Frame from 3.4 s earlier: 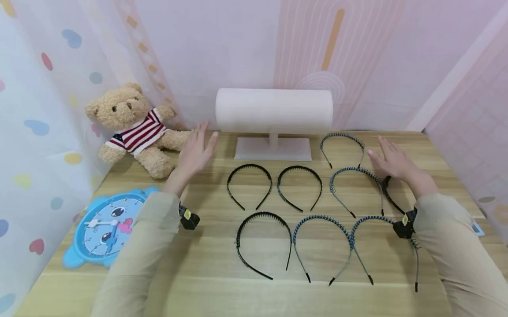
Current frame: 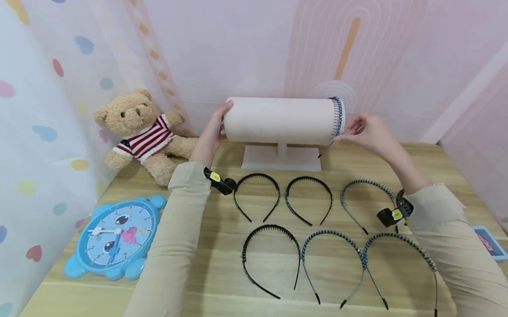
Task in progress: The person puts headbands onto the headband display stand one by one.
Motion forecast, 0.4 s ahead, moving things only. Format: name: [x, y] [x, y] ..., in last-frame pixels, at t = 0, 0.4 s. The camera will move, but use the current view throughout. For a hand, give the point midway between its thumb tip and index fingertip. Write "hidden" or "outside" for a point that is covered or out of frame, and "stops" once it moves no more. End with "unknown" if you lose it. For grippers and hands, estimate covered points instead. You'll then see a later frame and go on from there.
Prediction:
right hand: [330, 134] [336, 102]

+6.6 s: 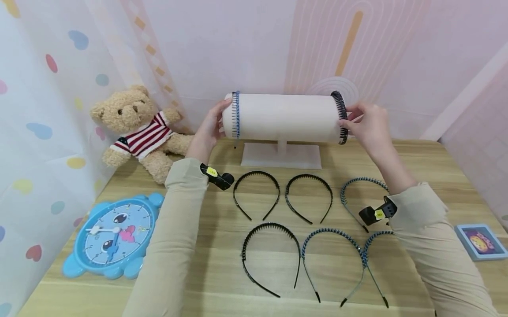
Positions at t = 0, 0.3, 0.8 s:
right hand: [330, 117] [332, 103] [322, 108]

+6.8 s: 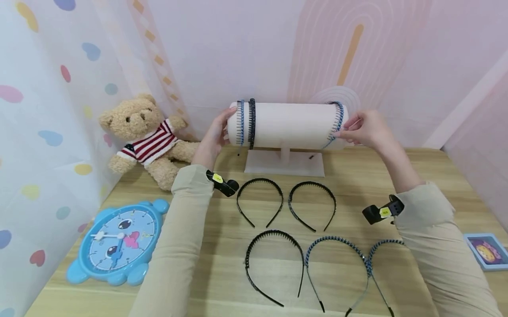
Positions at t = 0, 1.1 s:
right hand: [329, 131] [319, 113]

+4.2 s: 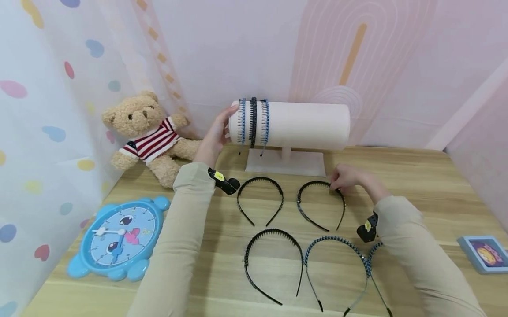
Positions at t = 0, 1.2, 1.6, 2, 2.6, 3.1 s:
black headband with blue beads: [321, 202] [372, 131] [350, 124] [347, 127] [344, 127] [326, 126]
right hand: [321, 187] [361, 130] [338, 125] [338, 112] [328, 114] [312, 114]

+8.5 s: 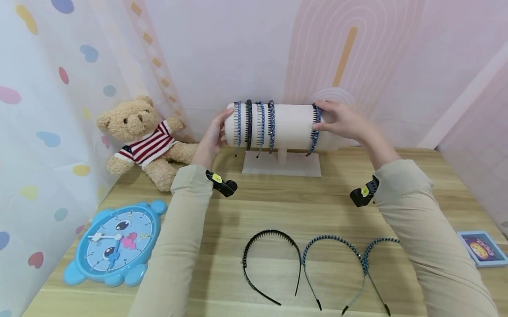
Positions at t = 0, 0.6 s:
black headband with blue beads: [316, 129] [283, 127]
right hand: [301, 114] [270, 116]

